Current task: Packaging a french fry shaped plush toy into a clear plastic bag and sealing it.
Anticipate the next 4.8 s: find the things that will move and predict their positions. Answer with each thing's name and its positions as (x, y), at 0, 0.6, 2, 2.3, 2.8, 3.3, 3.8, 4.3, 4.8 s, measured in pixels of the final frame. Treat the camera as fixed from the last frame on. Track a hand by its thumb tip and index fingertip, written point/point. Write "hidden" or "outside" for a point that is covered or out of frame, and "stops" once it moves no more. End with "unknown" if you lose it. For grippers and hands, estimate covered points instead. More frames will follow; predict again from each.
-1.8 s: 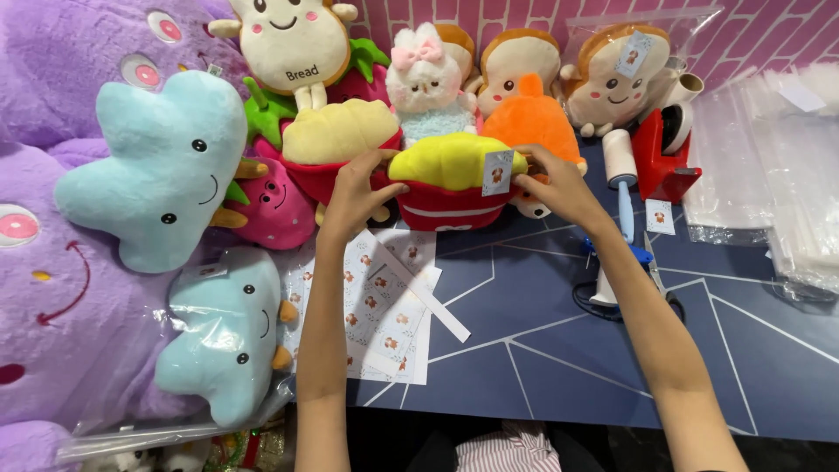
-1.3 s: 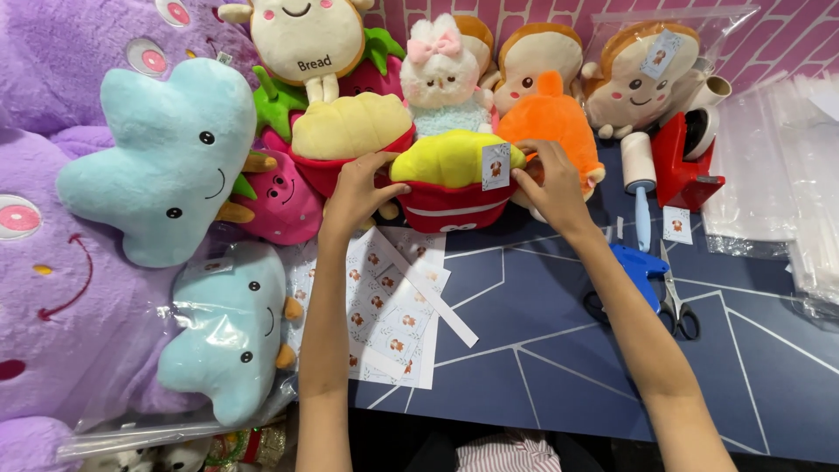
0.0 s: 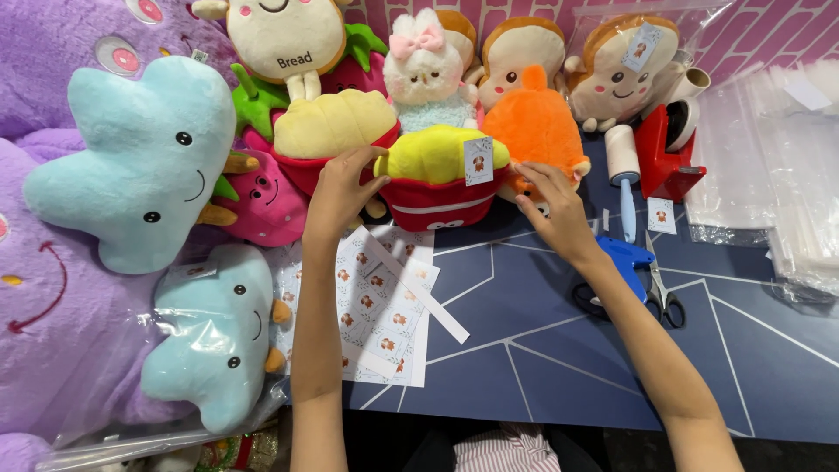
clear plastic bag: hidden hidden hidden hidden outside outside outside (734, 173) (556, 227)
left hand: (389, 182)/(387, 153) (381, 180)/(379, 158) (375, 169)/(376, 151) (489, 246)/(492, 232) (580, 244)/(583, 235) (587, 228)/(584, 226) (585, 225)/(581, 226) (589, 206)/(587, 169) (468, 168)/(478, 158)
right hand: (517, 194)/(515, 165) (505, 183)/(502, 160) (557, 194)/(551, 166) (609, 226)/(605, 199) (771, 223)/(766, 193) (746, 196)/(750, 200) outside (834, 218)/(829, 217) (673, 214)/(707, 173)

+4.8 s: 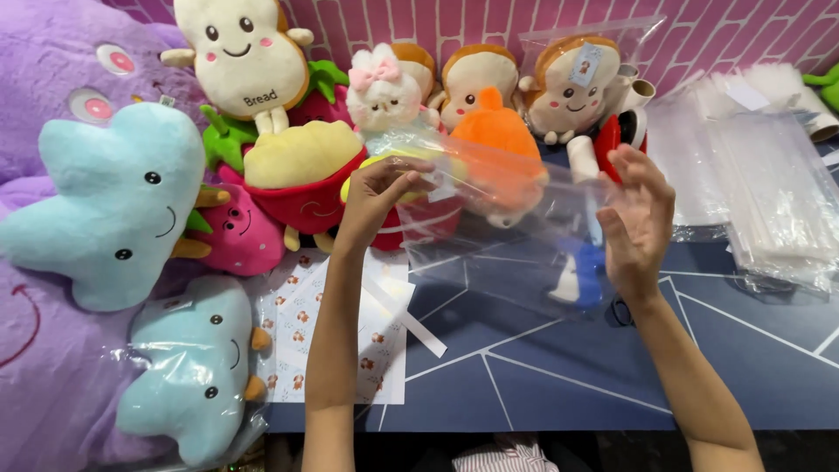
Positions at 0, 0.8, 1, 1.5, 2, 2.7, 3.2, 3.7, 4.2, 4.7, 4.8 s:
clear plastic bag: (498, 223) (471, 233) (471, 237) (468, 231) (471, 254) (463, 254) (468, 262) (464, 262) (458, 267) (451, 277) (452, 276)
left hand: (421, 174)/(430, 164) (394, 181)/(418, 163) (401, 192)/(423, 170) (402, 162)/(410, 167) (417, 173)/(425, 169) (400, 178)/(410, 179) (403, 187)/(405, 194) (393, 167)/(407, 190) (379, 196)/(407, 189) (363, 204)/(393, 186) (362, 205)/(392, 188)
right hand: (602, 204)/(627, 164) (600, 142)/(582, 110) (576, 163)/(556, 140) (563, 160)/(552, 167) (577, 156)/(559, 176) (558, 176)/(551, 179) (558, 169)/(548, 184) (554, 171)/(553, 192) (546, 200)/(545, 211) (523, 224)/(521, 227) (522, 219)/(521, 225)

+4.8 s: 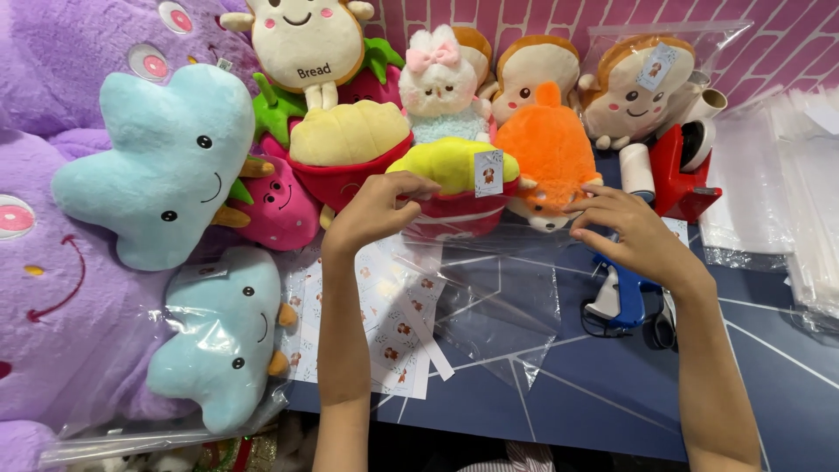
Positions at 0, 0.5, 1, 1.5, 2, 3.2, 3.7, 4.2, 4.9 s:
red and yellow french fry plush with tag: (456, 187) (456, 187) (456, 187) (451, 186) (491, 108) (533, 209) (525, 209) (515, 219) (515, 217)
clear plastic bag: (498, 288) (510, 287) (507, 287) (511, 288) (511, 288) (523, 281) (516, 280) (517, 291) (519, 293)
left hand: (410, 206)/(442, 190) (435, 222)/(454, 203) (426, 234)/(440, 209) (432, 235)/(445, 215) (438, 235)/(451, 213) (484, 231)/(489, 154) (475, 238)/(481, 145) (468, 242)/(473, 183) (470, 239)/(467, 184)
right hand: (575, 236)/(571, 241) (583, 208)/(576, 202) (560, 178)/(546, 167) (482, 190)/(479, 157) (524, 138)/(553, 107) (568, 216)/(573, 182) (560, 215)/(567, 187) (567, 244)/(566, 183) (577, 233)/(574, 232)

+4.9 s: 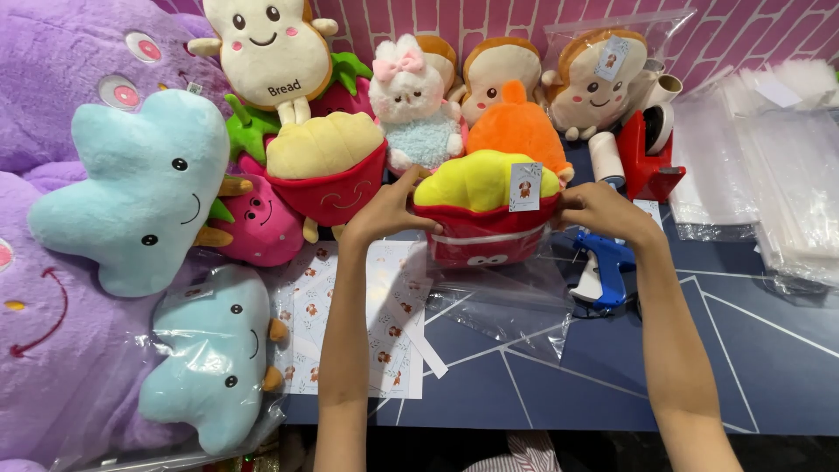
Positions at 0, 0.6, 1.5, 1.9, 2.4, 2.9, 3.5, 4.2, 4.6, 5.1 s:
red and yellow french fry plush with tag: (486, 208) (482, 209) (480, 214) (475, 216) (477, 214) (471, 212) (473, 218) (495, 212) (509, 193) (502, 200)
clear plastic bag: (498, 282) (496, 273) (497, 267) (493, 262) (496, 260) (492, 260) (492, 263) (512, 277) (513, 270) (504, 255)
left hand: (445, 233)/(438, 181) (435, 230)/(433, 172) (448, 204)/(446, 169) (442, 203)/(448, 164) (444, 202)/(449, 163) (442, 197)/(444, 160) (444, 208)/(448, 170) (459, 196)/(460, 149) (456, 212)/(459, 172) (461, 206)/(457, 164)
right hand: (549, 219)/(546, 219) (550, 205)/(541, 200) (548, 202)/(542, 203) (544, 201)/(540, 203) (541, 199)/(541, 176) (522, 212)/(522, 204) (523, 204)/(523, 199) (542, 191)/(537, 153) (566, 173)/(569, 138) (555, 191)/(549, 146)

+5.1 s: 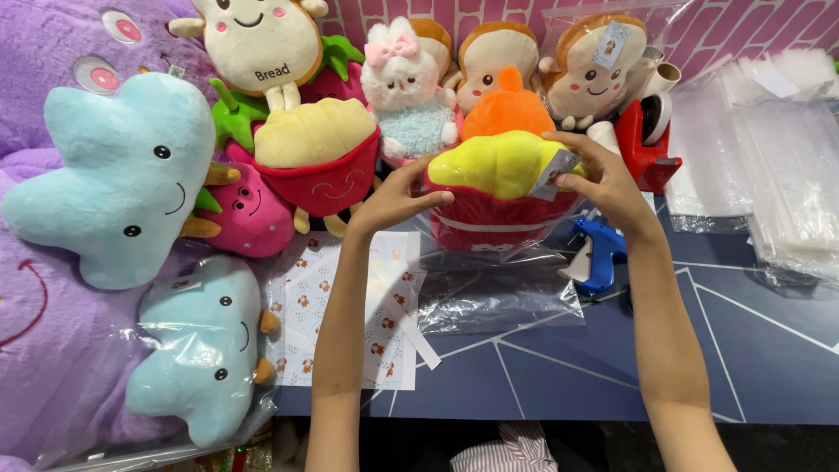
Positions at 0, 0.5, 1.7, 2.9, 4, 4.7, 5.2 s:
red and yellow french fry plush with tag: (499, 190) (487, 203) (480, 215) (493, 226) (481, 213) stops
clear plastic bag: (501, 246) (487, 245) (485, 239) (497, 228) (490, 193) stops
left hand: (457, 196)/(454, 152) (446, 189)/(448, 161) (437, 163)/(451, 157) (443, 220)/(444, 158) (436, 203)/(432, 146) (441, 194)/(440, 178) (432, 170)/(437, 182)
right hand: (554, 181)/(549, 134) (534, 197)/(523, 156) (550, 172)/(562, 119) (555, 180)/(543, 179) (548, 163)/(551, 163) (545, 183)/(543, 187) (557, 170)/(550, 177)

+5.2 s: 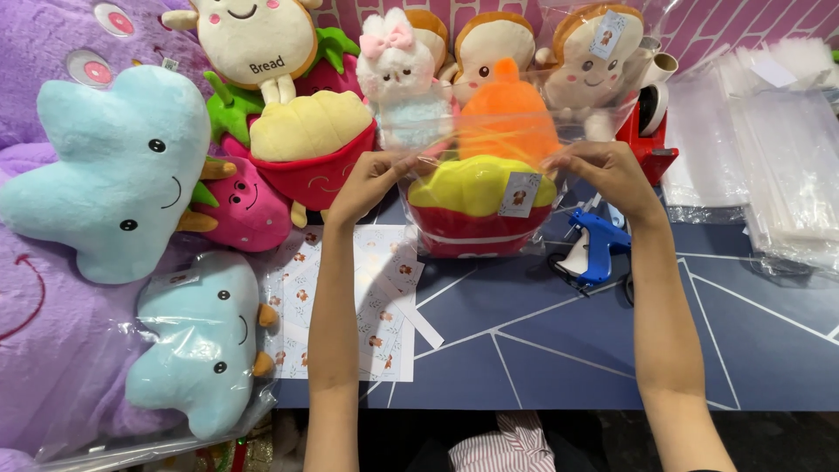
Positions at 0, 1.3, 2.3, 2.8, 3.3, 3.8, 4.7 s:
clear plastic bag: (485, 180) (490, 154) (487, 163) (488, 165) (489, 166) (483, 165) (488, 176)
left hand: (427, 159)/(432, 172) (386, 83)/(389, 80) (382, 103)/(392, 102) (393, 127)/(391, 120) (366, 99)/(381, 110) (364, 97)/(381, 102) (408, 178)/(401, 171)
right hand: (552, 158)/(545, 166) (616, 92)/(591, 100) (637, 103)/(611, 114) (629, 107)/(613, 110) (633, 105)/(611, 110) (566, 175)/(558, 141) (570, 138)/(564, 146)

